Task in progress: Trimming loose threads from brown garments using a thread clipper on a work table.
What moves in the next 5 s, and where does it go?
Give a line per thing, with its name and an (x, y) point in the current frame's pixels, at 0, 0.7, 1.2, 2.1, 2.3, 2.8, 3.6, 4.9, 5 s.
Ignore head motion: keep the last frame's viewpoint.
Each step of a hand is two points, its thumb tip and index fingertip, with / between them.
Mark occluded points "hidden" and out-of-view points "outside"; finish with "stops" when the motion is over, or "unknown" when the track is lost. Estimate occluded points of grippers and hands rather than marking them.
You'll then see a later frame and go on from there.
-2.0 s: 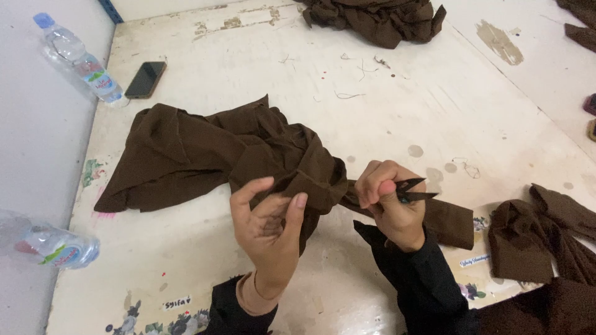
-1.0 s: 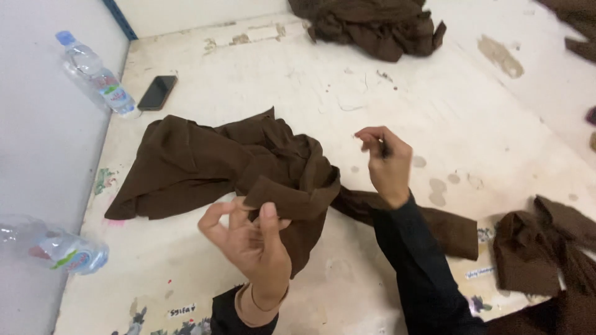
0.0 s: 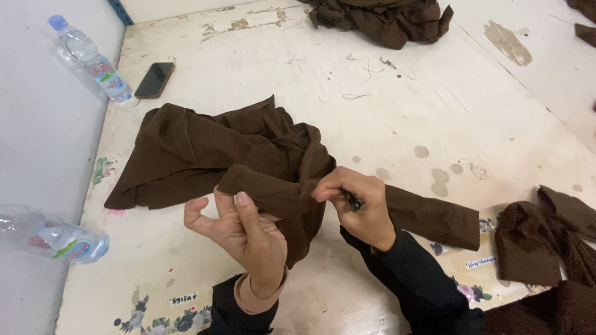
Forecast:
black thread clipper: (351, 199) (346, 212) (337, 221) (318, 185) (350, 175) (372, 190) (379, 181) (358, 191) (364, 186)
brown long-sleeved garment: (256, 160) (254, 160) (257, 161) (253, 176) (240, 184) (262, 199) (253, 188) (278, 175) (287, 176)
left hand: (240, 196)/(213, 203) (245, 198)/(220, 206) (244, 201)/(217, 207) (173, 234)/(193, 250) (130, 244)/(105, 232) (305, 192)/(279, 144) (299, 176)/(315, 194) (330, 199)/(320, 197) (326, 199)/(323, 190)
right hand: (323, 185)/(318, 198) (304, 196)/(313, 190) (301, 199)/(319, 202) (302, 196)/(297, 189) (318, 182)/(318, 180) (330, 193)/(332, 188) (343, 191)/(346, 146) (327, 201)/(321, 171) (334, 190)/(329, 183)

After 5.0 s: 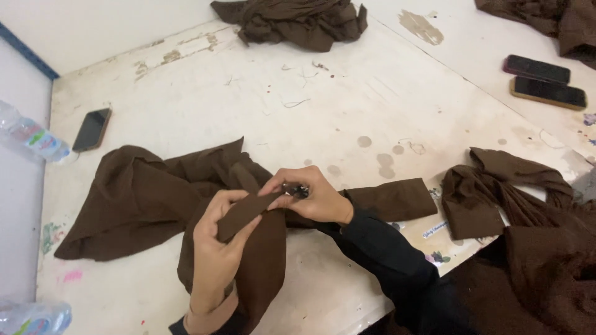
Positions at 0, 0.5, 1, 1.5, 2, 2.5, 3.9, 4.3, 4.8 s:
black thread clipper: (295, 190) (297, 192) (372, 123) (424, 204) (348, 245) (314, 246) (373, 209) (386, 204) (415, 222)
brown long-sleeved garment: (216, 200) (223, 238) (262, 239) (304, 233) (303, 252) (295, 245) (304, 244) (311, 241) (312, 233)
left hand: (259, 212)/(254, 205) (184, 314)/outside (83, 269)/(95, 280) (191, 316)/(199, 302) (256, 322)/(252, 295) (290, 291)/(278, 262) (217, 306)/(223, 319) outside (164, 296)/(168, 321)
right hand: (268, 201)/(261, 195) (286, 197)/(271, 199) (360, 120)/(360, 116) (413, 211)/(410, 190) (350, 240)/(328, 235) (306, 253)/(300, 246) (361, 224)/(371, 194) (378, 200)/(375, 184) (404, 202)/(412, 194)

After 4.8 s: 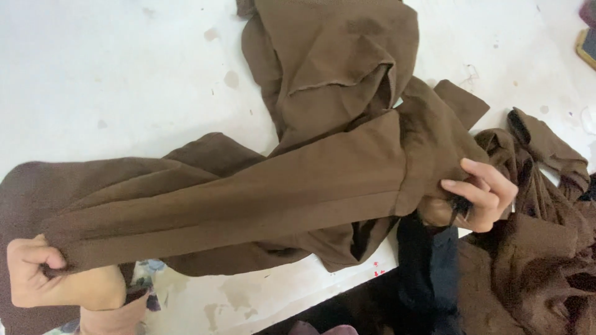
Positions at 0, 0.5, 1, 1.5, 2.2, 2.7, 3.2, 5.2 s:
black thread clipper: (459, 207) (485, 190) (522, 239) (561, 290) (568, 287) (380, 134) (354, 45) hidden
brown long-sleeved garment: (298, 177) (298, 175) (279, 173) (344, 217) (533, 263) (542, 234) stops
left hand: (58, 234)/(63, 274) (58, 227)/(44, 254) (189, 211)/(137, 171) (243, 250)/(212, 188) (328, 221)/(324, 178) (332, 215)/(322, 177) (347, 130)/(326, 100) (316, 157)/(251, 158)
right hand: (455, 176)/(467, 166) (482, 144)/(486, 136) (319, 179)/(337, 120) (517, 261)/(549, 262) (570, 302)/(561, 260) (382, 146)/(381, 126) (358, 43)/(365, 25) outside

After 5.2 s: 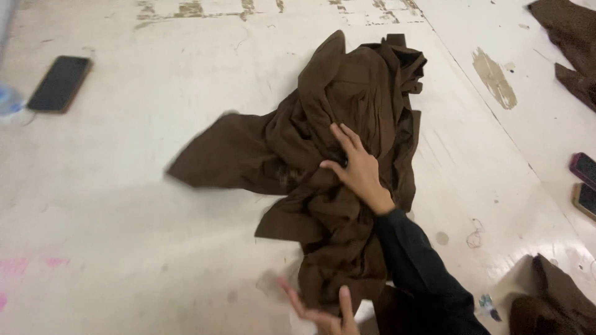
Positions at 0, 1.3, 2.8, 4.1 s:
black thread clipper: hidden outside (475, 191) hidden
bunch of brown garments: (335, 154) (337, 331) (273, 281) (329, 297)
left hand: (340, 288)/(291, 286) (217, 300)/(225, 286) (265, 297)/(256, 266) (174, 312)/(183, 233)
right hand: (322, 162)/(333, 125) outside (443, 185)/(447, 189) (498, 91)/(517, 110)

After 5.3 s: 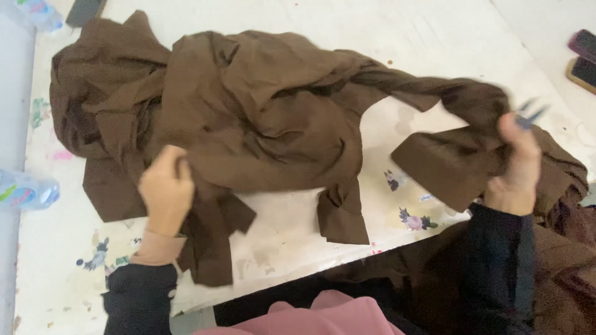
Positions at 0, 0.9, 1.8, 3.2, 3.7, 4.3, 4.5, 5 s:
black thread clipper: (527, 118) (351, 193) (378, 122) (351, 101) (329, 106) (318, 111) (324, 113) (367, 119)
bunch of brown garments: (242, 121) (219, 126) (187, 92) (166, 83) (167, 74) (165, 78) (165, 78) (173, 76)
left hand: (180, 162)/(185, 157) (283, 161)/(284, 151) (310, 186)/(289, 189) (277, 116)/(274, 91) (287, 127)/(271, 97) (286, 127)/(270, 97) (287, 127)/(273, 101) (304, 143)/(293, 114)
right hand: (500, 117)/(505, 95) (332, 202)/(327, 180) (360, 121)/(361, 124) (314, 106)/(310, 90) (313, 114)/(324, 90) (301, 122)/(302, 104) (307, 116)/(306, 109) (319, 110)/(328, 101)

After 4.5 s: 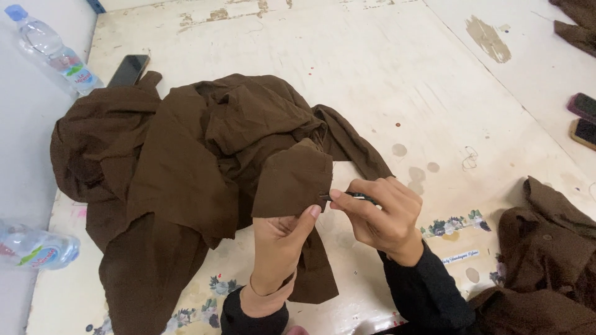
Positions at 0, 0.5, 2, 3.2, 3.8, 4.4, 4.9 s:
black thread clipper: (352, 197) (395, 206) (413, 203) (398, 180) (388, 190) (381, 242) (362, 215)
left hand: (315, 208)/(301, 183) (330, 221)/(320, 193) (317, 216)/(295, 187) (292, 182)/(278, 160) (323, 203)/(317, 180) (347, 225)/(356, 225) (335, 225)/(338, 233)
right hand: (335, 198)/(334, 193) (347, 194)/(356, 187) (373, 205)/(379, 219) (366, 168)/(370, 127) (351, 186)/(357, 174) (344, 227)/(340, 203) (348, 227)/(355, 203)

